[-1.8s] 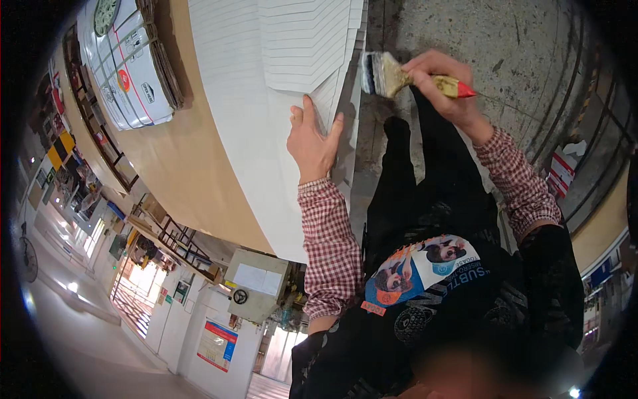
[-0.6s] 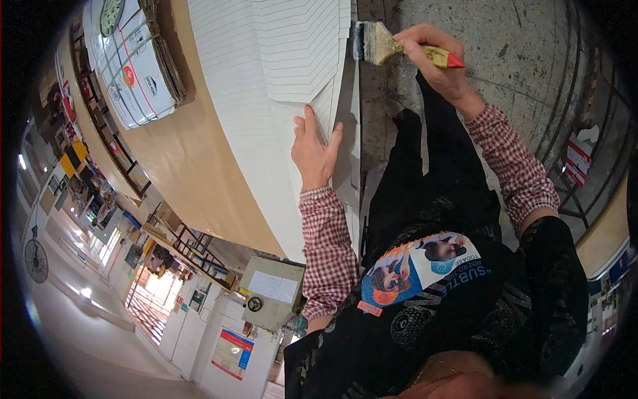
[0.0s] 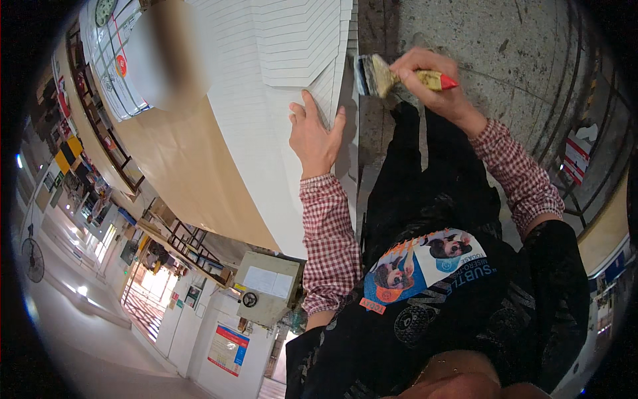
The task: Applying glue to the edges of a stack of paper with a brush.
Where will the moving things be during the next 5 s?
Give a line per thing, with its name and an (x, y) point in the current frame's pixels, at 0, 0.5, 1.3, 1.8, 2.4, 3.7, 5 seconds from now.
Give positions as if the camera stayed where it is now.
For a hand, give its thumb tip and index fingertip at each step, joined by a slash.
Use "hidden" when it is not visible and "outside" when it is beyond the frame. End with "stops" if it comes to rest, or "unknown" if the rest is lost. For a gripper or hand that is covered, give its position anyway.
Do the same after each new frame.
paintbrush with red-tipped yellow handle: (399, 77) (416, 84) (397, 78) (409, 121) (395, 120) (394, 150) (395, 179)
fanned stack of white paper sheets: (279, 75) (279, 78) (279, 100) (280, 106) (284, 114) (285, 136) (292, 155)
left hand: (343, 112)/(301, 92) (355, 134)/(305, 123) (341, 137)/(305, 117) (359, 129)/(308, 119) (344, 161)/(312, 138) (343, 187)/(311, 172) (353, 192)/(315, 184)
right hand: (403, 73)/(401, 72) (425, 80)/(421, 82) (406, 75)/(402, 76) (419, 118)/(414, 116) (398, 120)/(395, 117) (401, 152)/(399, 147) (399, 180)/(398, 177)

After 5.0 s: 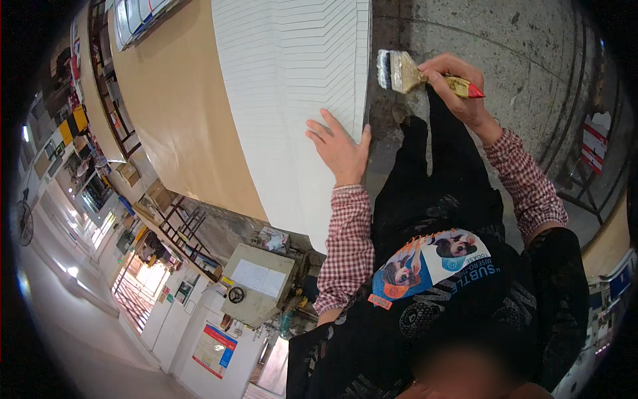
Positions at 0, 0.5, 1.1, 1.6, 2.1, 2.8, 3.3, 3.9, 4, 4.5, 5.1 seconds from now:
paintbrush with red-tipped yellow handle: (424, 77) (415, 97) (420, 109) (422, 91) (415, 106) (421, 133) (406, 151) (409, 160) (413, 155) (408, 149) (404, 158)
fanned stack of white paper sheets: (294, 75) (295, 81) (296, 90) (300, 97) (301, 101) (304, 107) (304, 112) (300, 114) (301, 118) (302, 134) (309, 140)
left hand: (366, 130)/(319, 113) (357, 129)/(322, 108) (369, 121)/(323, 104) (360, 148)/(320, 129) (361, 145)/(322, 125) (370, 159)/(328, 144) (359, 165)/(327, 142) (365, 156)/(326, 139) (371, 160)/(329, 150) (352, 186)/(322, 169) (362, 178)/(331, 160)
right hand: (430, 75)/(427, 75) (420, 94)/(418, 93) (428, 108)/(425, 107) (427, 93)/(424, 89) (422, 105)/(421, 104) (429, 131)/(426, 129) (411, 148)/(410, 146) (414, 158)/(412, 156) (420, 155)/(417, 153) (414, 151)/(413, 148) (407, 160)/(408, 156)

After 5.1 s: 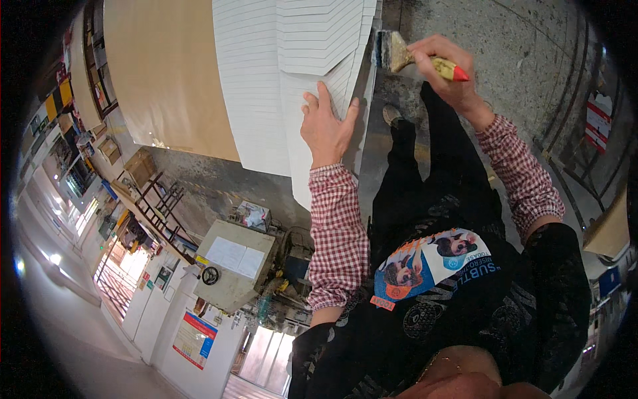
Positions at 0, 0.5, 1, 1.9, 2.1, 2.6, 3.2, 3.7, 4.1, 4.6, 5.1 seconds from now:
paintbrush with red-tipped yellow handle: (415, 56) (424, 88) (412, 73) (422, 125) (419, 125) (409, 127) (419, 146) (410, 131) (408, 146) (423, 170) (414, 161)
fanned stack of white paper sheets: (293, 60) (293, 62) (291, 66) (297, 87) (297, 87) (295, 87) (296, 90) (300, 104) (304, 79) (306, 79) (308, 83)
left hand: (357, 103)/(318, 84) (362, 123)/(314, 112) (351, 128)/(317, 104) (367, 124)/(318, 115) (364, 137)/(319, 121) (353, 142)/(319, 118) (367, 143)/(324, 133) (352, 160)/(323, 136) (353, 160)/(324, 136) (359, 165)/(315, 158) (343, 172)/(314, 151)
right hand: (419, 56)/(419, 54) (430, 84)/(429, 84) (417, 75)/(417, 73) (431, 126)/(429, 127) (425, 127)/(425, 124) (415, 126)/(413, 122) (429, 148)/(426, 145) (414, 133)/(413, 130) (413, 148)/(413, 145) (429, 171)/(429, 168) (419, 162)/(419, 161)

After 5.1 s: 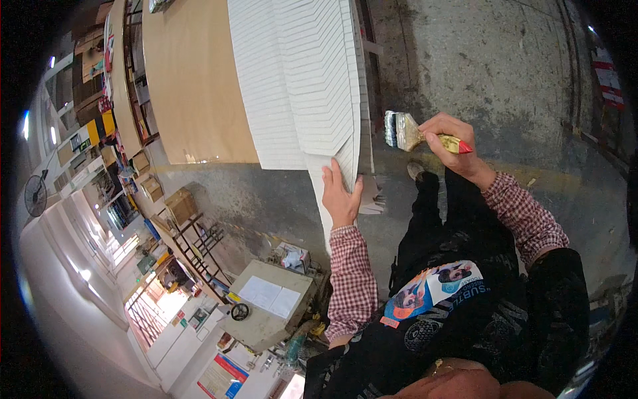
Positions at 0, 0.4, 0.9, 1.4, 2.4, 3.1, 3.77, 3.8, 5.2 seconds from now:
paintbrush with red-tipped yellow handle: (424, 135) (431, 120) (388, 41) (380, 39) (405, 84) (404, 82) (391, 93) (390, 94) (393, 61)
fanned stack of white paper sheets: (299, 65) (301, 85) (304, 42) (305, 38) (305, 33) (302, 40) (286, 29) (284, 28) (295, 14)
left hand: (362, 179)/(331, 158) (363, 175)/(336, 153) (360, 187)/(335, 164) (360, 194)/(335, 168) (354, 192)/(328, 167) (358, 191)/(331, 166) (358, 227)/(328, 196) (358, 230)/(327, 199) (355, 199)/(328, 175)
right hand: (429, 135)/(429, 134) (436, 115)/(435, 117) (376, 37)/(378, 41) (364, 33)/(364, 44) (398, 74)/(399, 82) (407, 54)/(396, 66) (388, 91)/(393, 96) (384, 90)/(390, 94) (378, 50)/(376, 62)

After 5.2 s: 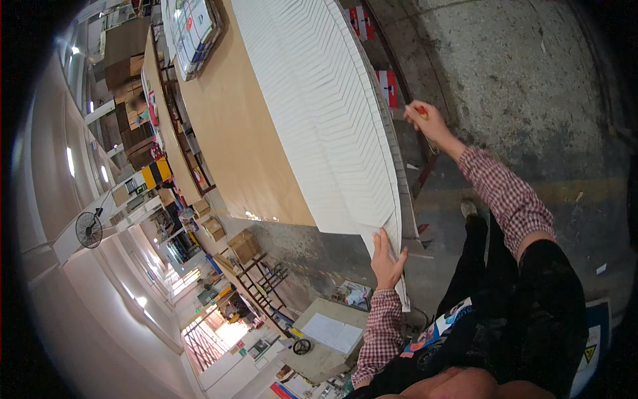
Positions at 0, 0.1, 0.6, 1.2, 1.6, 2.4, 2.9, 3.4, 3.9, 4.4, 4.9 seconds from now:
paintbrush with red-tipped yellow handle: (422, 115) (410, 111) (405, 124) (476, 148) (455, 203) (442, 206) (461, 225) (463, 229) (451, 235) (454, 243) (452, 246)
fanned stack of white paper sheets: (321, 85) (321, 92) (326, 100) (333, 122) (348, 162) (356, 186) (365, 189) (366, 191) (366, 202) (367, 208) (369, 202)
left hand: (405, 248)/(380, 229) (405, 248)/(379, 228) (405, 248)/(379, 228) (409, 239)/(380, 221) (412, 231)/(385, 212) (412, 230)/(387, 211) (427, 220)/(388, 209) (430, 233)/(399, 217) (419, 240)/(396, 217) stops
right hand: (406, 107)/(406, 117) (393, 107)/(395, 117) (391, 125)/(404, 131) (480, 132)/(478, 141) (464, 199)/(464, 200) (445, 206)/(448, 205) (468, 229)/(468, 227) (470, 230)/(470, 229) (457, 238)/(458, 236) (459, 246)/(461, 245) (452, 247)/(458, 244)

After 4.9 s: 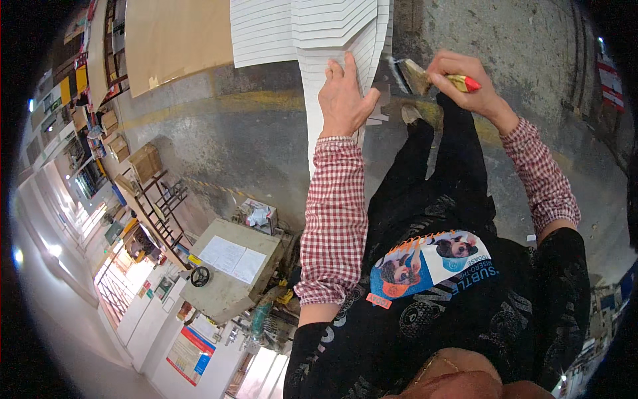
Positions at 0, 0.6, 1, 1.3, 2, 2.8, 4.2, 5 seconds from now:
paintbrush with red-tipped yellow handle: (431, 78) (450, 81) (450, 30) (427, 6) outside outside hidden hidden
fanned stack of white paper sheets: (311, 28) outside outside outside outside outside hidden hidden
left hand: (372, 91)/(345, 52) (357, 99)/(333, 60) (353, 108)/(325, 73) (351, 113)/(324, 78) (351, 125)/(322, 90) (361, 107)/(319, 82) unknown
right hand: (433, 77)/(439, 78) (457, 80)/(461, 83) (453, 27)/(453, 33) (420, 7)/outside (400, 4)/outside outside unknown

